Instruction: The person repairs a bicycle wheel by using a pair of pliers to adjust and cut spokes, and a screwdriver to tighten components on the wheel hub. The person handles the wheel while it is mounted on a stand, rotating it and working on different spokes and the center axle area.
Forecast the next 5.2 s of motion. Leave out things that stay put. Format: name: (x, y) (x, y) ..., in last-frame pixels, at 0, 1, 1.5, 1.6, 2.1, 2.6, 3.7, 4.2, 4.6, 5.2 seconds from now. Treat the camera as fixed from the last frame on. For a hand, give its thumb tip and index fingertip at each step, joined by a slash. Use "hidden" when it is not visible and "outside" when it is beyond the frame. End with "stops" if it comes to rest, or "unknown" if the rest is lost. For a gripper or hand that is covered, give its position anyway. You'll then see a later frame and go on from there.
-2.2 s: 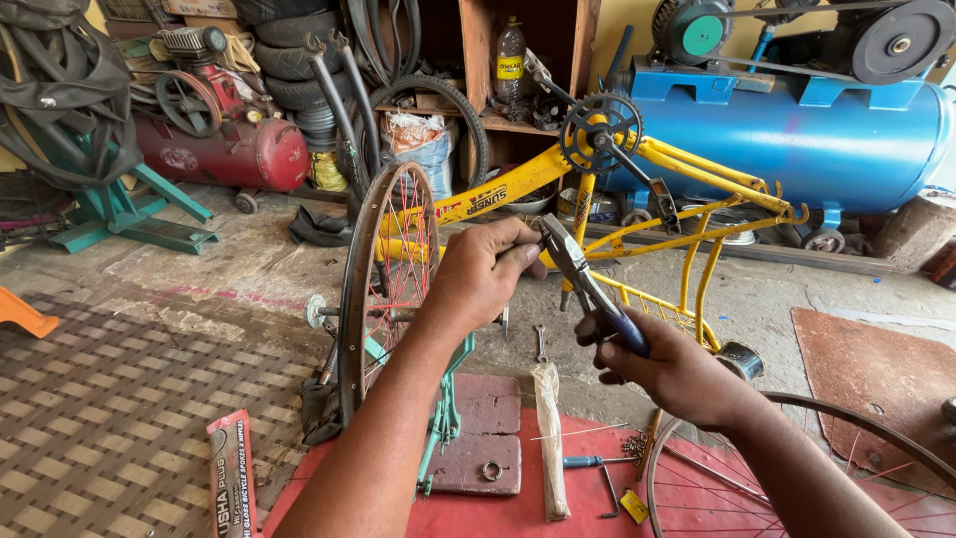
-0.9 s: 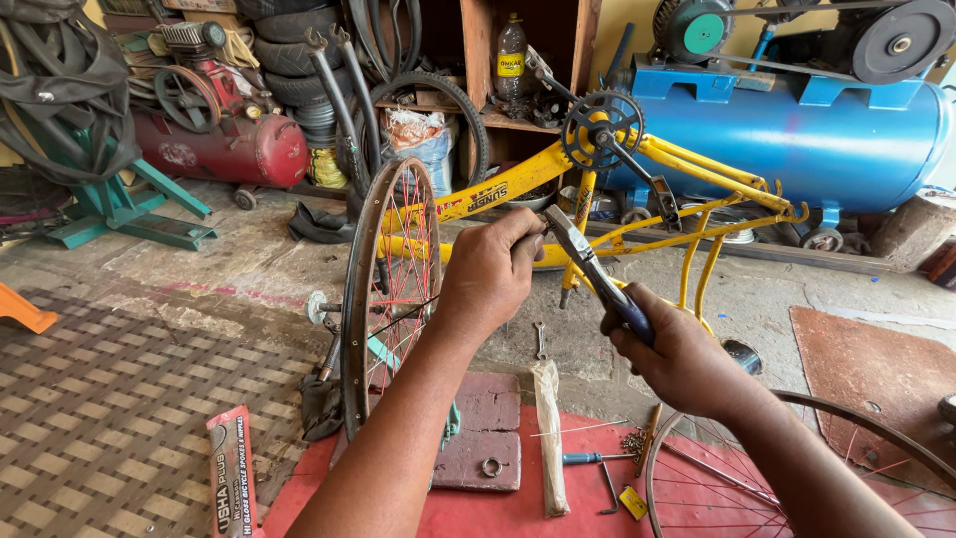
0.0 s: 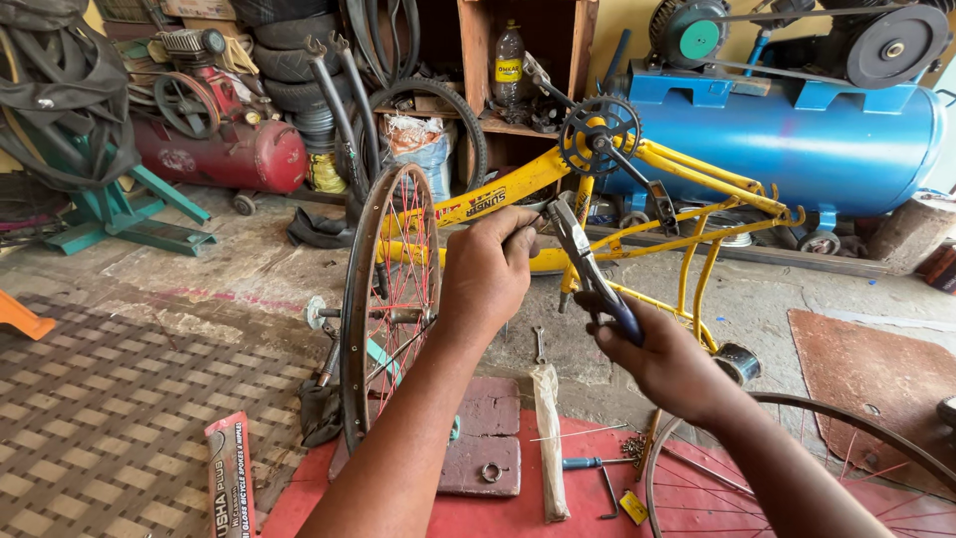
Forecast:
blue-handled pliers: (587, 266) (583, 285) (581, 282) (583, 290) (619, 316) (620, 314) (613, 287) (588, 281) (587, 290) (577, 292)
thin black spoke: (442, 306) hidden hidden hidden hidden hidden (504, 263) (442, 319) stops
left hand: (530, 230)/(537, 219) (532, 231)/(547, 207) (526, 230)/(541, 214) (537, 235)/(546, 220) (583, 301)/(599, 267) (579, 295)/(595, 260) (532, 256)/(546, 243) (539, 256)/(549, 249) (535, 261)/(544, 256) (527, 257)/(536, 249)
right hand: (596, 335)/(579, 302) (613, 342)/(588, 332) (608, 339)/(583, 313) (605, 341)/(582, 337) (633, 370)/(639, 349) (635, 359)/(648, 340) (626, 345)/(612, 337) (600, 336)/(581, 324) (601, 350)/(588, 340) (589, 352)/(581, 338)

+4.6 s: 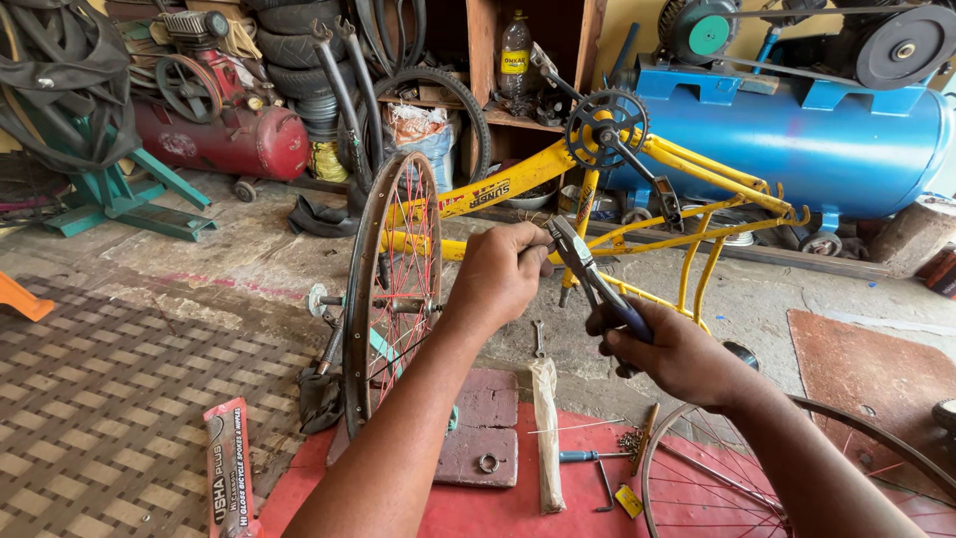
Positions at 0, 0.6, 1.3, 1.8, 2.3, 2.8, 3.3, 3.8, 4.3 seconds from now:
blue-handled pliers: (592, 279) (582, 281) (585, 274) (576, 261) (493, 291) (469, 323) (433, 367) (434, 364) (435, 356)
thin black spoke: (442, 314) (441, 309) (451, 303) (495, 253) (475, 306) (374, 360) (361, 388) hidden hidden
left hand: (541, 249)/(550, 244) (533, 244)/(542, 236) (535, 242)/(548, 235) (506, 219)/(514, 213) (456, 206)/(463, 193) (363, 291)/(322, 257) (331, 371)/(339, 378) (369, 419)/(373, 413) (370, 424)/(373, 419)
right hand: (604, 339)/(592, 329) (592, 342)/(585, 328) (598, 332)/(607, 322) (557, 316)/(551, 309) (480, 330)/(485, 333) (429, 337)/(435, 343) (392, 374)/(398, 385) (400, 382)/(402, 383) (399, 379)/(396, 387)

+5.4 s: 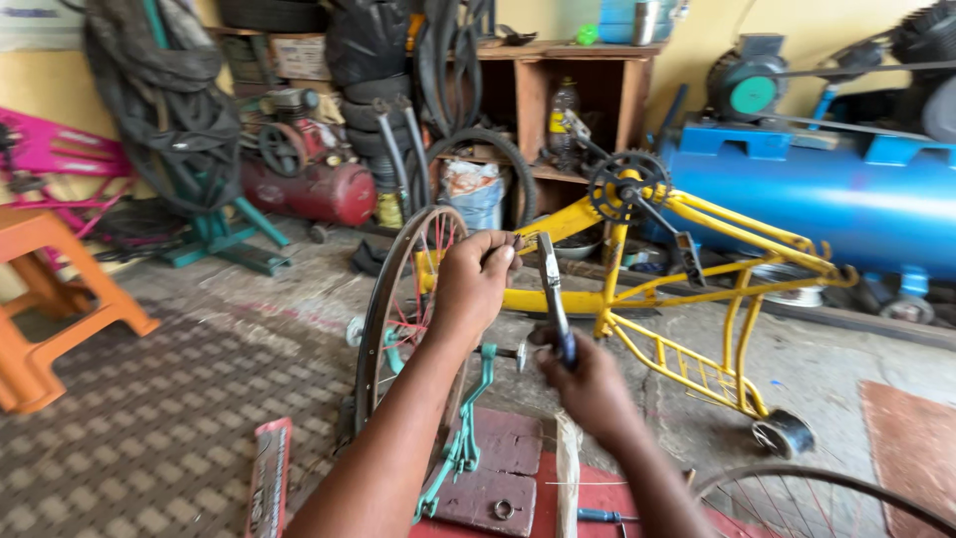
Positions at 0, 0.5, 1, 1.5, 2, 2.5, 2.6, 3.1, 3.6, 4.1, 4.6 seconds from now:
blue-handled pliers: (554, 296) (557, 313) (558, 312) (604, 319) (609, 295) (629, 274) (613, 297) (549, 401) (507, 470) stops
thin black spoke: (493, 257) (492, 279) (515, 324) (537, 369) (558, 411) (499, 358) (489, 361) (454, 350) (450, 331) (459, 285) (480, 315)
left hand: (512, 249)/(520, 245) (504, 272)/(510, 271) (510, 274)/(515, 283) (557, 278)/(553, 310) (557, 292)/(568, 309) (511, 285)/(518, 279) (502, 284)/(509, 279) (459, 300)/(463, 299) (454, 288)/(458, 284) (448, 253)/(448, 245) (278, 260)/(278, 257)
right hand: (536, 358)/(537, 340) (567, 369)/(559, 342) (567, 368)/(588, 340) (645, 346)/(642, 325) (675, 284)/(658, 265) (611, 314)/(641, 291) (594, 334)/(616, 329) (517, 436)/(528, 438) (499, 441)/(504, 445) (500, 278)/(493, 265) (490, 298)/(488, 300)

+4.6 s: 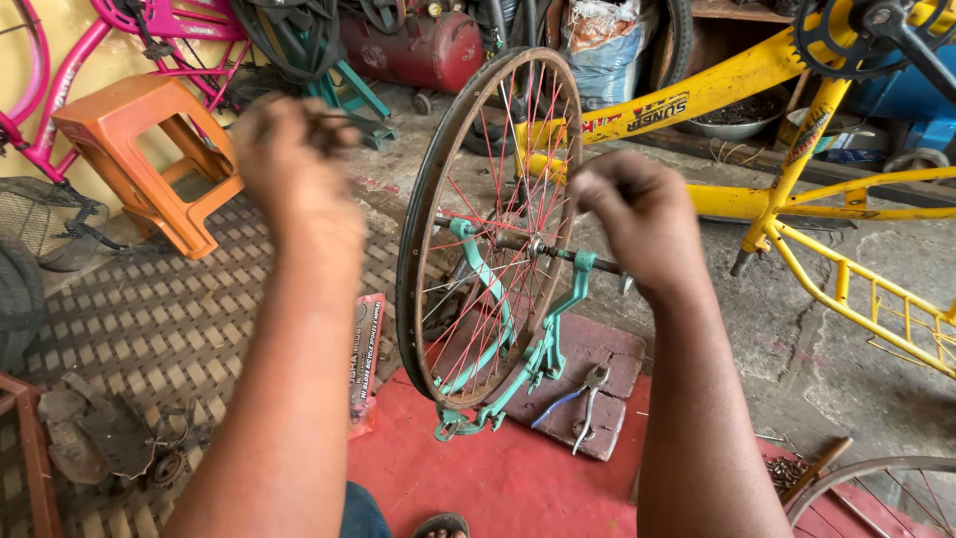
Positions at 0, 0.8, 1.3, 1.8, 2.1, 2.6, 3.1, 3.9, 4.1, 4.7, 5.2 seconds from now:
thin black spoke: (560, 209) (607, 194) (597, 197) (564, 218) (561, 221) (545, 232) (522, 243) (535, 242) (540, 242) (557, 248) (561, 248)
left hand: (276, 103)/(278, 100) (390, 252)/(388, 252) (405, 262)/(399, 260) (416, 251)/(419, 261) (419, 250)/(421, 259) (447, 253)/(450, 261) (448, 237)/(466, 246) (460, 240)/(466, 244) (465, 239)/(470, 239) (460, 232)/(470, 241) (474, 252)/(480, 247)
right hand: (578, 184)/(576, 188) (663, 161)/(658, 171) (647, 161)/(641, 171) (594, 191)/(591, 197) (588, 196)/(588, 202) (569, 215)/(576, 207) (555, 249)/(557, 238) (573, 244)/(577, 241) (579, 245)/(583, 244) (615, 253)/(609, 252) (605, 257)/(612, 253)

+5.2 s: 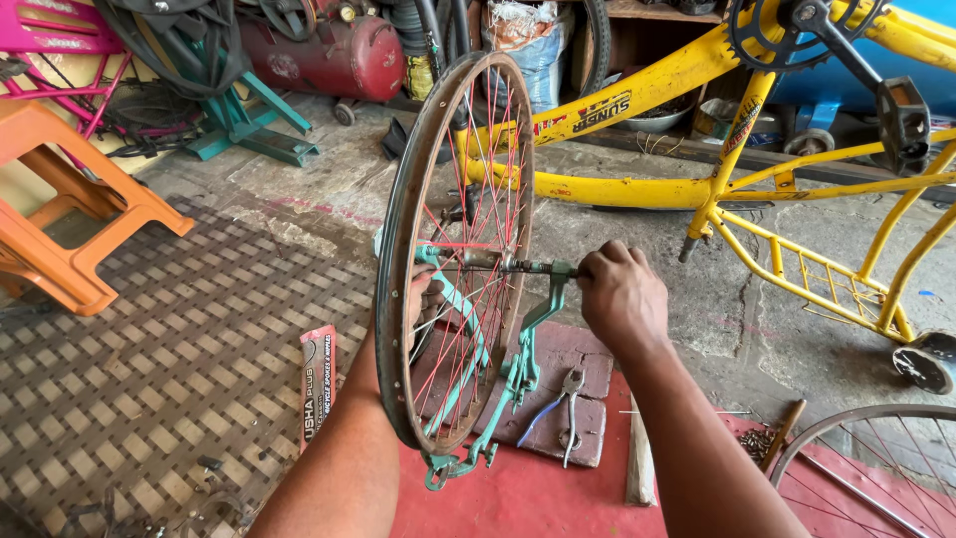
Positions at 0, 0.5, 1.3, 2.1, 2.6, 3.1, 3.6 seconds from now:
thin black spoke: (530, 269) (564, 277) (565, 265) (571, 238) (481, 220) (515, 235) (570, 217)
rusty bicycle wheel with red spokes: (457, 254) (457, 257) (462, 255) (471, 265) (451, 282) (449, 287) (620, 315)
left hand: (427, 279)/(433, 272) (455, 274)/(460, 276) (459, 281)/(456, 271) (445, 256)/(451, 257) (387, 179)/(437, 201) (440, 272)/(435, 261) (398, 272)/(393, 272)
right hand: (580, 275)/(584, 269) (624, 282)/(627, 277) (623, 262)/(624, 261) (627, 214)/(635, 203) (492, 190)/(500, 181) (531, 210)/(535, 202) (597, 169)/(597, 168)

